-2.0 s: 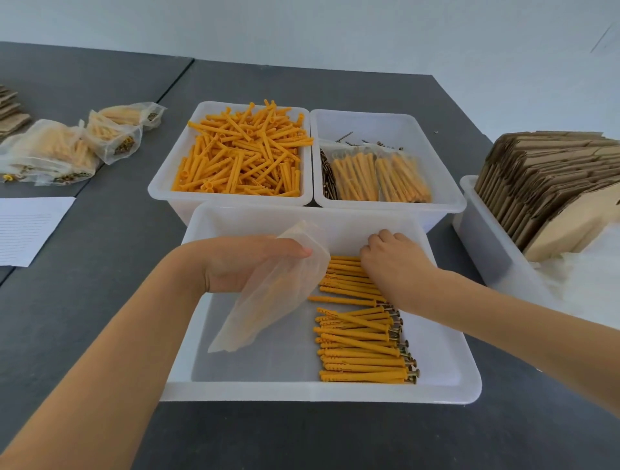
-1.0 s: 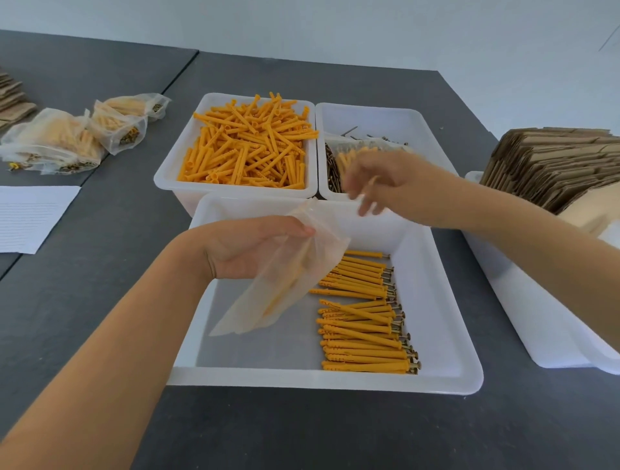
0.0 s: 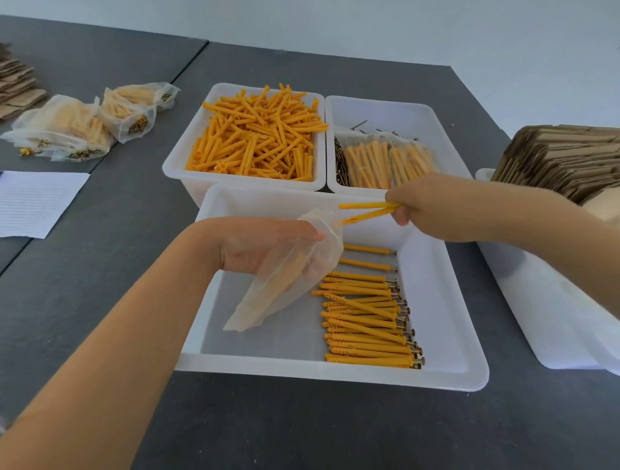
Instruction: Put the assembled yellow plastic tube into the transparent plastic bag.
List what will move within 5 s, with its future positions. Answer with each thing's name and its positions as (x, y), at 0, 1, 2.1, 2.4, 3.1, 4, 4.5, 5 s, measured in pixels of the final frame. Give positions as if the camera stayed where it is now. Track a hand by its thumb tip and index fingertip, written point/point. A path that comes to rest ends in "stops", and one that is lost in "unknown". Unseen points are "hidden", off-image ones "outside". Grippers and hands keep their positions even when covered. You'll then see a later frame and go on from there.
pair of yellow tubes with screws: (371, 210) (294, 283) hidden hidden hidden hidden hidden hidden
pair of yellow tubes with screws: (368, 257) (361, 267) (299, 285) hidden hidden hidden hidden hidden
pair of yellow tubes with screws: hidden hidden (364, 282) (360, 283) (358, 205) hidden hidden hidden
pair of yellow tubes with screws: hidden hidden hidden hidden (363, 283) (356, 285) (381, 210) hidden
left hand: (318, 237)/(320, 240) (325, 234)/(337, 246) (325, 237)/(343, 242) (326, 235)/(341, 243) (325, 238)/(338, 245) (322, 233)/(338, 242) (324, 232)/(341, 240) (320, 227)/(343, 230)
right hand: (403, 205)/(402, 221) (380, 265)/(372, 254) (375, 208)/(361, 222) (367, 294)/(372, 280) (389, 193)/(383, 204) (370, 285)/(370, 283) (421, 194)/(411, 206) (362, 185)/(338, 198)

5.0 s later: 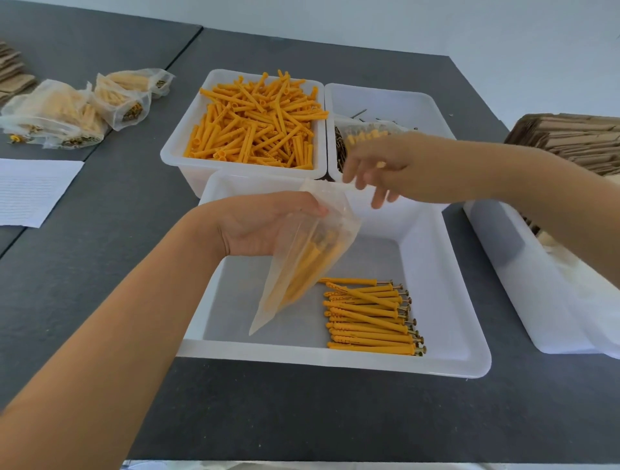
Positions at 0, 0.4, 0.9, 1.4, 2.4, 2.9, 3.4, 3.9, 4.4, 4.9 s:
pair of yellow tubes with screws: (356, 284) (345, 287) (349, 269) (363, 186) hidden hidden hidden hidden hidden hidden
pair of yellow tubes with screws: hidden hidden hidden (369, 296) (356, 286) (380, 215) (323, 216) hidden hidden hidden
pair of yellow tubes with screws: hidden hidden hidden hidden hidden (371, 291) (371, 291) (362, 289) (368, 187) hidden
left hand: (323, 214)/(345, 217) (324, 215)/(344, 221) (328, 219)/(345, 223) (326, 217)/(344, 224) (327, 219)/(340, 230) (325, 217)/(340, 225) (329, 224)/(344, 228) (328, 220)/(336, 229) (329, 221)/(338, 229) (329, 227)/(341, 226)
right hand: (366, 171)/(341, 185) (356, 285)/(362, 280) (380, 268)/(367, 257) (385, 173)/(398, 179) (364, 299)/(376, 298) (406, 209)/(406, 225) (338, 205)/(325, 220) (375, 294)/(376, 281) (404, 177)/(401, 184) (376, 257)/(372, 265)

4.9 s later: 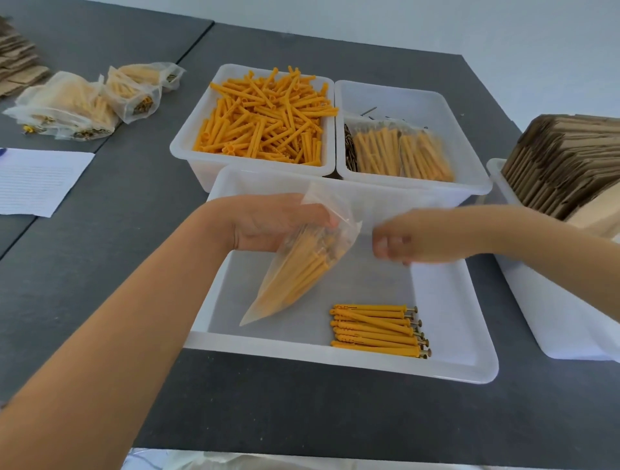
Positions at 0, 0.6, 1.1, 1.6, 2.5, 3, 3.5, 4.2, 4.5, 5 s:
transparent plastic zip bag: (304, 255) (304, 258) (304, 257) (304, 263) (311, 254) (317, 244) (354, 246) (395, 244) (412, 203) (408, 203)
pair of yellow tubes with screws: (373, 314) (364, 310) (383, 251) (326, 202) (361, 209) hidden hidden hidden hidden hidden
left hand: (336, 224)/(349, 224) (335, 223)/(347, 223) (335, 223)/(348, 225) (341, 235)/(354, 235) (340, 216)/(361, 212) (336, 204)/(363, 190) (400, 206)/(418, 185) (378, 196)/(382, 195) (382, 157)/(396, 144) (378, 160)/(391, 151)
right hand: (383, 256)/(378, 264) (375, 308)/(373, 298) (404, 243)/(398, 249) (334, 203)/(327, 218) (385, 206)/(348, 204) (348, 145)/(333, 134) (387, 210)/(399, 209) (442, 203)/(448, 205) (463, 180)/(470, 179) (456, 181)/(459, 184)

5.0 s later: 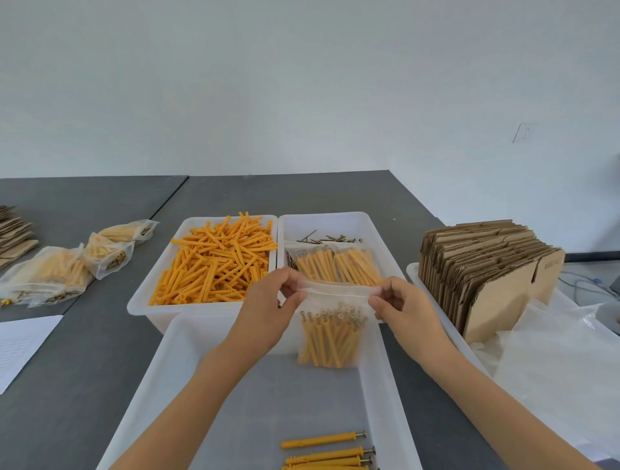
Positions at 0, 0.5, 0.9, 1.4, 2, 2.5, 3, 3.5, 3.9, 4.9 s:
transparent plastic zip bag: (333, 325) (334, 324) (331, 325) (333, 325) (331, 325) (330, 325) (332, 327) (365, 259) (345, 264) (338, 274)
transparent plastic zip bag: hidden hidden hidden hidden hidden hidden hidden hidden (600, 375) (558, 376)
left hand: (302, 291)/(308, 285) (302, 287)/(303, 291) (300, 289)/(303, 292) (313, 289)/(314, 294) (323, 293)/(324, 293) (319, 288)/(324, 292) (325, 285)/(320, 295) (338, 207)/(344, 216) (324, 232)/(330, 229) (402, 261)/(425, 273)
right hand: (370, 298)/(371, 302) (375, 301)/(373, 305) (363, 300)/(363, 306) (355, 299)/(357, 301) (340, 299)/(342, 302) (325, 289)/(330, 293) (356, 298)/(363, 304) (487, 303)/(506, 323) outside (570, 353)/(579, 348)

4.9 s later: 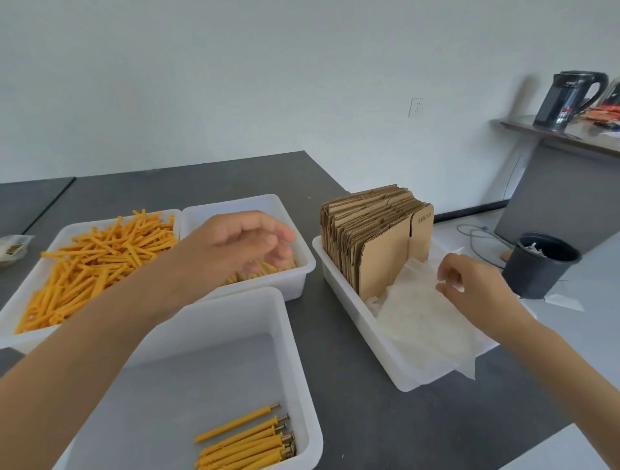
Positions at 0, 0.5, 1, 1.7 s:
transparent plastic zip bag: (431, 310) (335, 252) (198, 381) (178, 388)
left hand: (272, 233)/(296, 242) (223, 249)/(231, 215) (224, 332)/(217, 340) (223, 412)/(223, 298)
right hand: (439, 289)/(443, 284) (352, 258)/(371, 248) (246, 352)/(253, 348) (215, 336)/(216, 331)

